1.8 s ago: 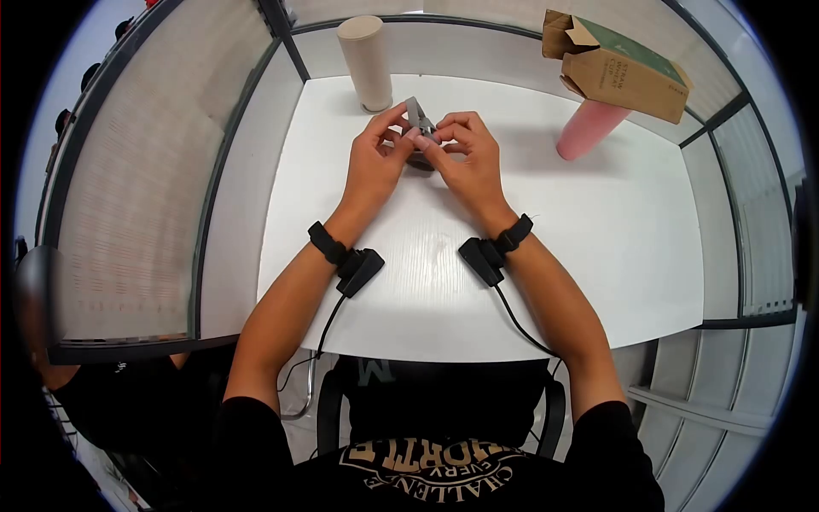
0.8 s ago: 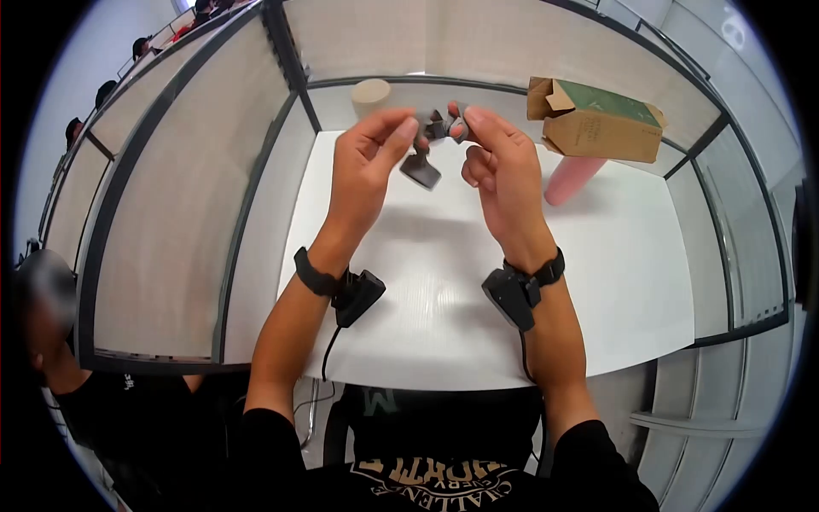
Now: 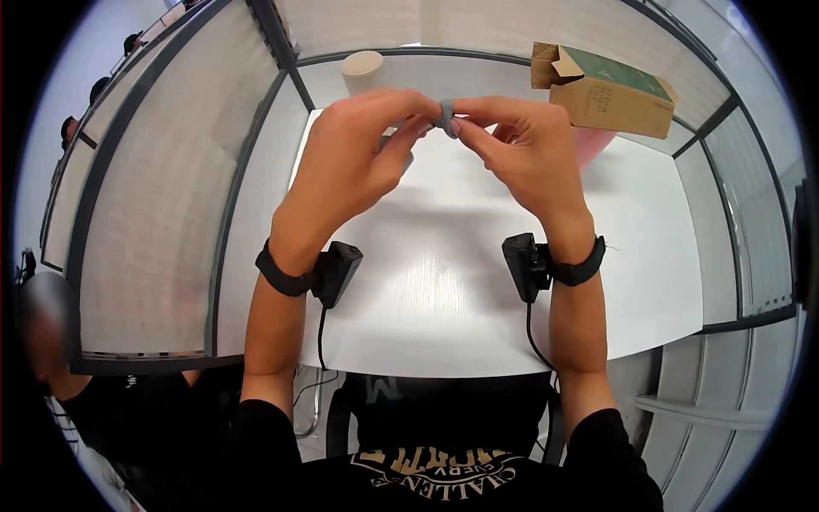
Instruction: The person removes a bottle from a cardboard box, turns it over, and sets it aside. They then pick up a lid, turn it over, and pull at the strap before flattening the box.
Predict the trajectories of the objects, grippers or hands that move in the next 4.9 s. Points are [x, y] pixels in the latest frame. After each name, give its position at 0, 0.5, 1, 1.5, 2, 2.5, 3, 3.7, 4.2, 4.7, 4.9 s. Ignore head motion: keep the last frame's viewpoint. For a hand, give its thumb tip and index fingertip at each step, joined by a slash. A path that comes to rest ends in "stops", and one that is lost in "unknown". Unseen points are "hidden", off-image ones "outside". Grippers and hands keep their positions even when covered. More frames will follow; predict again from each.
gray lid with strap: [443, 118] [428, 154] [442, 150] [437, 121] [408, 91] [422, 119] [419, 106] [386, 98] [385, 131] [405, 123] [419, 124]
left hand: [416, 120]/[432, 113] [449, 120]/[440, 128] [435, 98]/[440, 108] [436, 119]/[427, 125] [414, 102]/[418, 83] [423, 105]/[422, 96] [411, 87]/[402, 91] [410, 67]/[422, 87] [392, 66]/[414, 104] [448, 119]/[441, 86] [409, 104]/[435, 86]
right hand: [459, 124]/[450, 111] [454, 126]/[459, 122] [461, 108]/[461, 105] [459, 99]/[463, 96] [437, 113]/[445, 100] [454, 111]/[462, 103] [435, 131]/[454, 123] [418, 145]/[418, 131] [409, 159]/[419, 156] [443, 111]/[423, 113] [458, 101]/[436, 107]

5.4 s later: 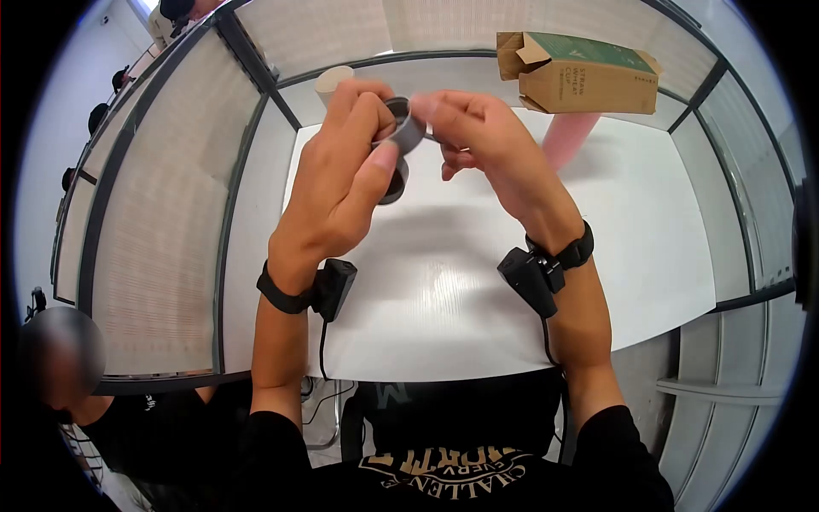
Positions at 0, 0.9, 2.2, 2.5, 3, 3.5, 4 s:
gray lid with strap: [401, 138] [395, 146] [392, 148] [391, 145] [434, 217] [385, 365] [509, 472]
brown and green cardboard box: [582, 76] [582, 76] [582, 76] [582, 76] [582, 76] [582, 76] [600, 177]
left hand: [404, 146]/[377, 139] [435, 174]/[411, 101] [420, 193]/[401, 118] [413, 177]/[399, 106] [503, 23]/[488, 46] outside/[513, 2] [609, 215]/[617, 206]
right hand: [411, 106]/[406, 129] [414, 144]/[417, 89] [418, 155]/[407, 103] [409, 174]/[395, 99] [450, 279]/[420, 164] [422, 398]/[362, 340] [538, 457]/[511, 431]

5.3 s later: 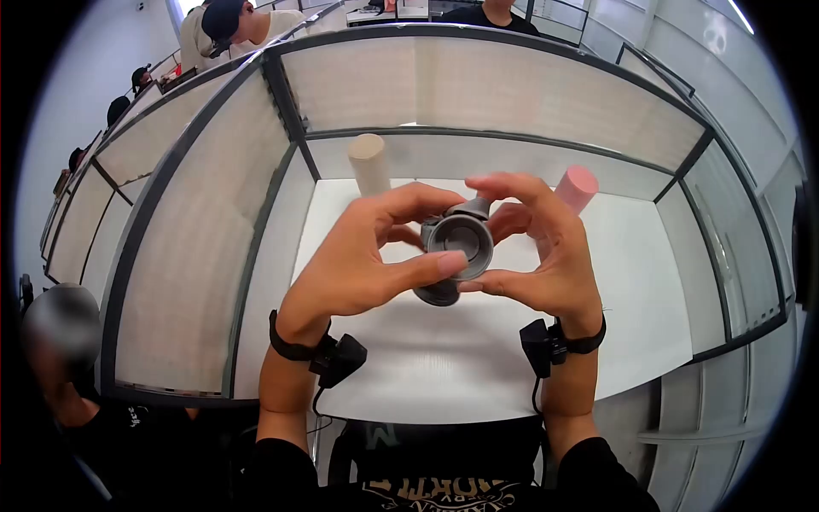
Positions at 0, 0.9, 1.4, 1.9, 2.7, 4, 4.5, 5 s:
gray lid with strap: [454, 247] [445, 263] [437, 254] [415, 225] [437, 205] [418, 177] [347, 178] hidden
left hand: [461, 267]/[460, 202] [455, 253]/[436, 234] [442, 243]/[430, 226] [424, 215]/[430, 191] [442, 229]/[437, 170] [388, 161]/[407, 141] [294, 145]/[327, 136] [334, 141]/[347, 145]
right hand: [466, 285]/[471, 179] [454, 298]/[448, 204] [442, 277]/[464, 230] [424, 250]/[449, 229] [453, 224]/[473, 189] [447, 211]/[442, 198] [353, 210]/[367, 164] [122, 157]/[154, 121]

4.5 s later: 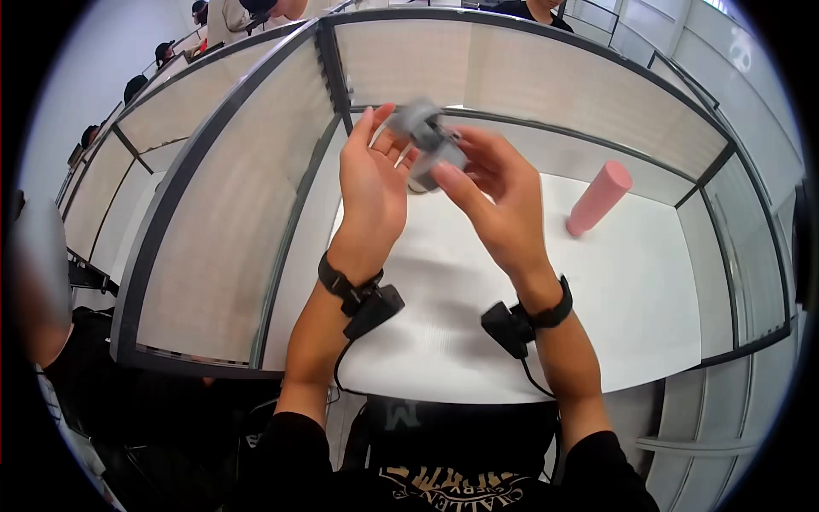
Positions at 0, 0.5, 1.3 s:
left hand: [363, 108]/[392, 104] [400, 109]/[410, 116] [439, 174]/[412, 151]
right hand: [435, 171]/[446, 131] [179, 91]/[218, 62] outside

